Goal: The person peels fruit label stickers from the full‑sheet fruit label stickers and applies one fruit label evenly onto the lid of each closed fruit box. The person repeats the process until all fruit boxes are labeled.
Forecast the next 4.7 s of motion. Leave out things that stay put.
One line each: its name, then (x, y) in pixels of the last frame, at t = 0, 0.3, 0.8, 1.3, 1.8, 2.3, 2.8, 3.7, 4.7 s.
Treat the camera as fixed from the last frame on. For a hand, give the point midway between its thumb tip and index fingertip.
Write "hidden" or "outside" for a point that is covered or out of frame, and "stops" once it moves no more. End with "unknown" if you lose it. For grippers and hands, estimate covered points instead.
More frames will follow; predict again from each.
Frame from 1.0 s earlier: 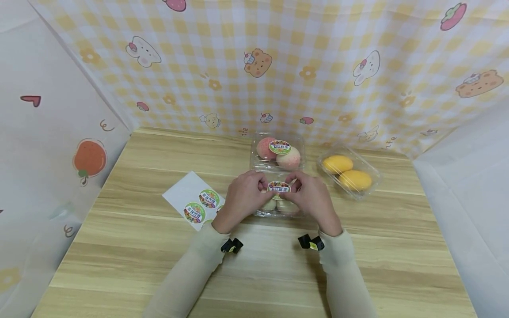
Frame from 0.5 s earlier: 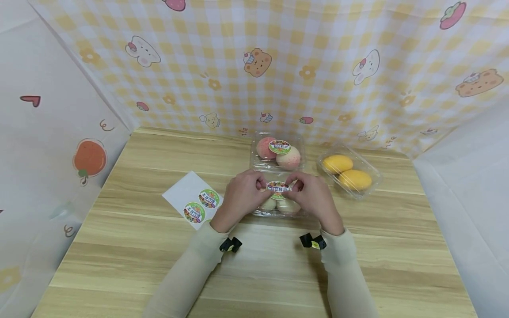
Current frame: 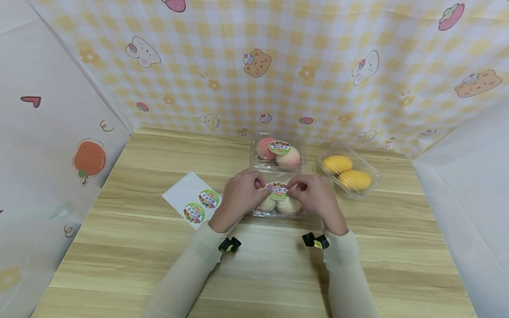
clear box of pale peaches: (277, 198) (277, 198) (277, 198) (277, 198) (277, 198) (277, 198) (276, 198) (268, 199) (255, 196)
oval fruit label sticker: (278, 191) (278, 191) (278, 191) (278, 191) (278, 191) (278, 191) (278, 190) (270, 191) (255, 188)
left hand: (264, 190) (261, 188) (254, 185) (242, 180) (241, 186) (240, 190) (239, 192) (234, 188) (224, 179)
right hand: (286, 192) (289, 191) (297, 188) (307, 186) (308, 193) (307, 197) (306, 197) (300, 202) (284, 207)

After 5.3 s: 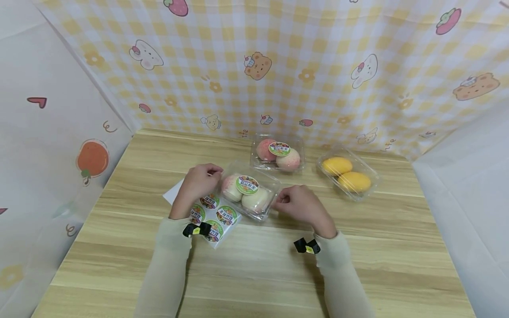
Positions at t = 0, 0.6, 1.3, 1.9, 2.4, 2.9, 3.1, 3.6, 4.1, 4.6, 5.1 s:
clear box of pale peaches: (247, 193) (239, 189) (229, 185) (221, 183) (216, 180) (215, 174) (215, 172) (216, 166) (216, 162) (216, 158) (216, 156)
oval fruit label sticker: (247, 185) (239, 180) (229, 176) (221, 173) (215, 169) (214, 164) (214, 162) (215, 158) (215, 154) (215, 151) (214, 148)
left hand: (218, 172) (211, 167) (203, 163) (196, 161) (188, 160) stops
right hand: (272, 208) (262, 204) (251, 202) (241, 198) (236, 191) (232, 185) (233, 181) (237, 174) (238, 168) (238, 163) (237, 161)

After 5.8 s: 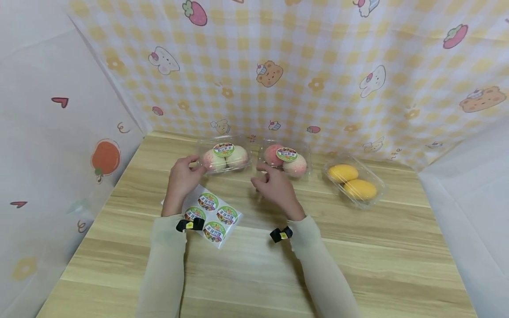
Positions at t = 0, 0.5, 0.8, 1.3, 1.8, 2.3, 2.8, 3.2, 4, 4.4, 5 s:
clear box of yellow mangoes: (352, 181) (352, 181) (352, 181) (352, 181) (352, 181) (352, 181) (352, 181) (355, 181) (356, 186) (354, 194) (349, 203)
left hand: (198, 160) (198, 160) (198, 159) (205, 153) (245, 164) (281, 189) (289, 197) (295, 200) (314, 192) (318, 189) (317, 194)
right hand: (252, 173) (292, 178) (326, 175) (367, 180) (382, 188) (384, 195) (382, 196) (380, 196) (382, 198) (382, 203) (379, 210)

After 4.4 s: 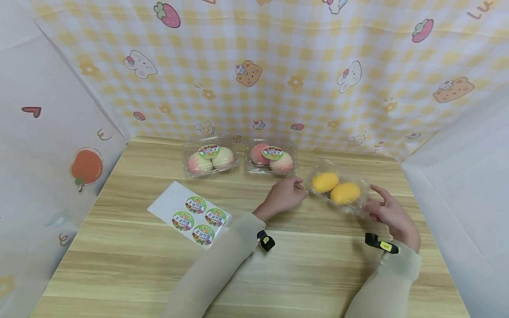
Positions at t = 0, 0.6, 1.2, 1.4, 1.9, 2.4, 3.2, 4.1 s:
clear box of yellow mangoes: (336, 188) (332, 198) (330, 204) (328, 205) (318, 205) (308, 203) (293, 202) (279, 201)
left hand: (304, 186) (304, 190) (301, 198) (299, 199) (290, 201) (279, 201) (264, 202) (248, 202)
right hand: (366, 196) (363, 203) (362, 206) (360, 204) (350, 202) (338, 200) (323, 198) (307, 195)

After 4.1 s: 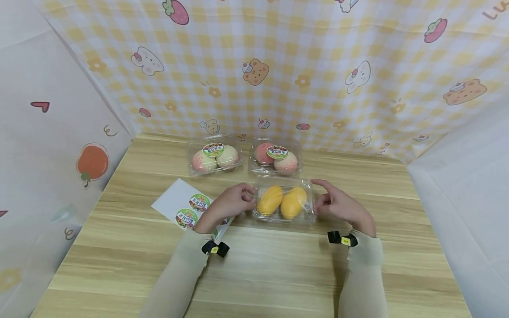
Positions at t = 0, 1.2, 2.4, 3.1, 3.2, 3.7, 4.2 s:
left hand: (252, 201) (245, 200) (244, 199) (241, 197) (238, 194) (215, 190) (215, 215)

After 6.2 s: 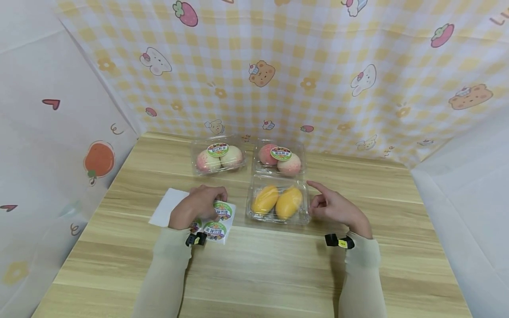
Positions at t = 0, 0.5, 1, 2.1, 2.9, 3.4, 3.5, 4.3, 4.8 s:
white sheet of fruit labels: (192, 215) (192, 216) (195, 215) (198, 213) (223, 200) (245, 213) (248, 216) (255, 218) (258, 218)
left hand: (218, 214) (217, 209) (217, 207) (215, 193) (235, 189) (259, 201) (263, 202) (270, 207) (270, 205)
right hand: (307, 197) (308, 197) (308, 197) (307, 197) (310, 190) (284, 192) (278, 194) (271, 195) (272, 193)

